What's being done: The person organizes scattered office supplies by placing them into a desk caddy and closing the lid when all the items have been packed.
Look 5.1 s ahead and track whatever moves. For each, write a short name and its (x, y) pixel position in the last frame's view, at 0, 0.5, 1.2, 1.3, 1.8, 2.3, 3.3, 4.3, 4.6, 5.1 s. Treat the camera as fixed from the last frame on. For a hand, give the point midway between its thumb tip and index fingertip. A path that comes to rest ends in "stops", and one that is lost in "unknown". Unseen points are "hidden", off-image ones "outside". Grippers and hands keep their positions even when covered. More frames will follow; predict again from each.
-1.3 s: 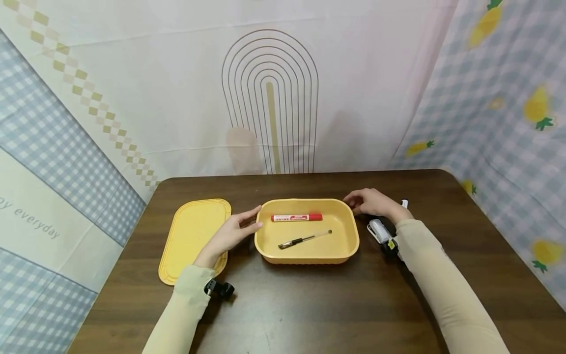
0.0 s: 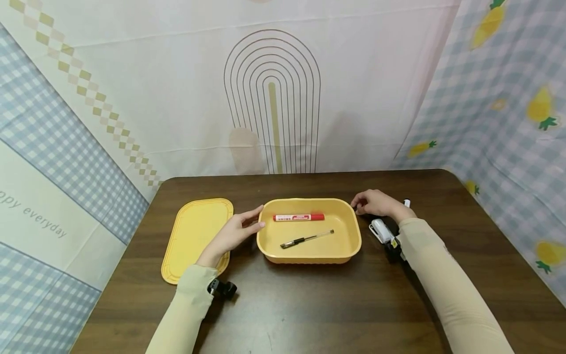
clear gel pen with black cap: (371, 216) (369, 210) (362, 190) (363, 188) (361, 182) (354, 178) (322, 180) (303, 199) (300, 208) (301, 217)
right hand: (356, 210) (356, 205) (358, 187) (358, 185) (358, 180) (350, 175) (321, 179) (302, 200) (297, 207) (295, 216)

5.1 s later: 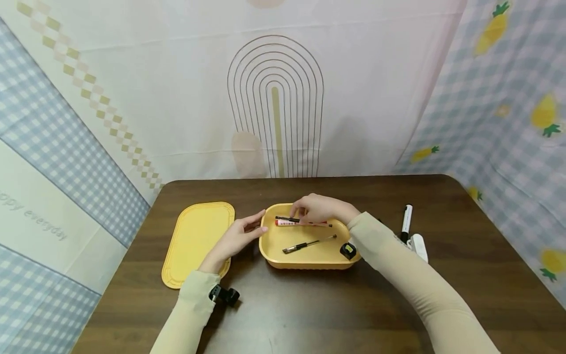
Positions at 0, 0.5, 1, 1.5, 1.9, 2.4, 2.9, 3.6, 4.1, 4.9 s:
clear gel pen with black cap: (303, 221) (304, 229) (301, 233) stops
right hand: (297, 220) (298, 228) (295, 227) (292, 225) (294, 214) (305, 196) (333, 172) (358, 167) (371, 171) (392, 176)

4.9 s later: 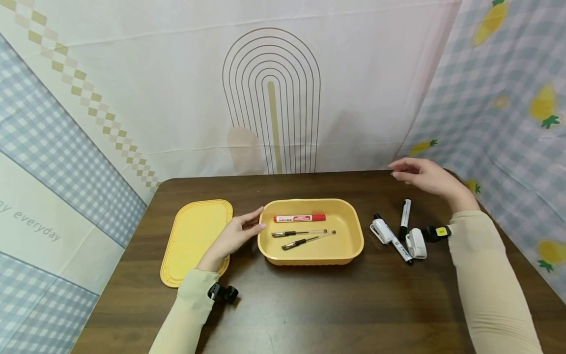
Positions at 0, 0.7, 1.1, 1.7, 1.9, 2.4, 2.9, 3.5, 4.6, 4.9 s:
right hand: (391, 171) (398, 183) (406, 191) (410, 201) (411, 204) (411, 206) (406, 209) (404, 210) (392, 207) (392, 207)

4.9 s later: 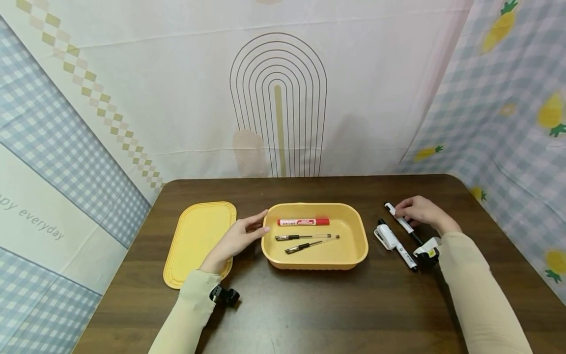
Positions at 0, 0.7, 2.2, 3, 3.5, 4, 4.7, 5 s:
white marker with black cap: (403, 223) (406, 218) (392, 192) (367, 185) (354, 181) (341, 183) (327, 191) (324, 192)
right hand: (396, 212) (398, 204) (383, 182) (359, 175) (347, 171) (334, 173) (320, 182) (318, 184)

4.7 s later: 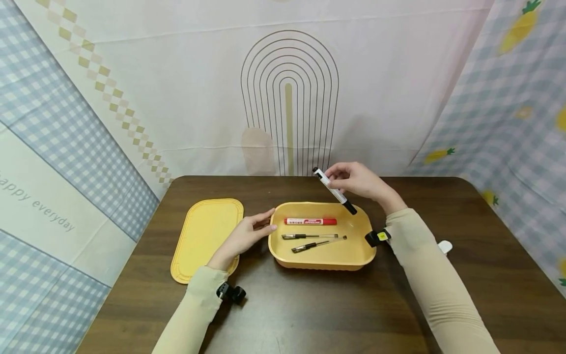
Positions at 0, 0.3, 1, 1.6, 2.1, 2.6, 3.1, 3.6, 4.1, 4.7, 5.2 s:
white marker with black cap: (335, 191) (333, 193) (328, 195) (324, 205) (320, 213) (319, 220) (318, 222) (316, 226) (315, 230) stops
right hand: (328, 182) (327, 184) (321, 186) (315, 200) (311, 208) (309, 215) (309, 218) (308, 222) (307, 227) stops

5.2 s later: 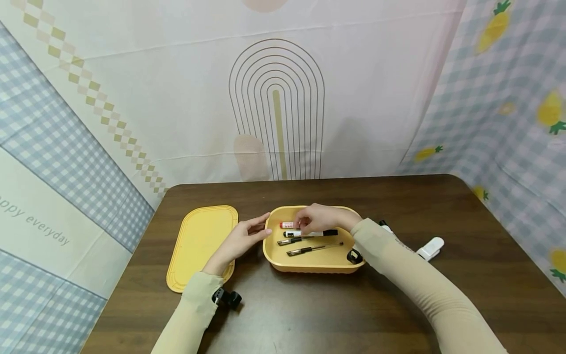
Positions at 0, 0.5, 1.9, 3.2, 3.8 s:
right hand: (301, 232) (303, 233) (302, 228) (312, 215) (318, 211)

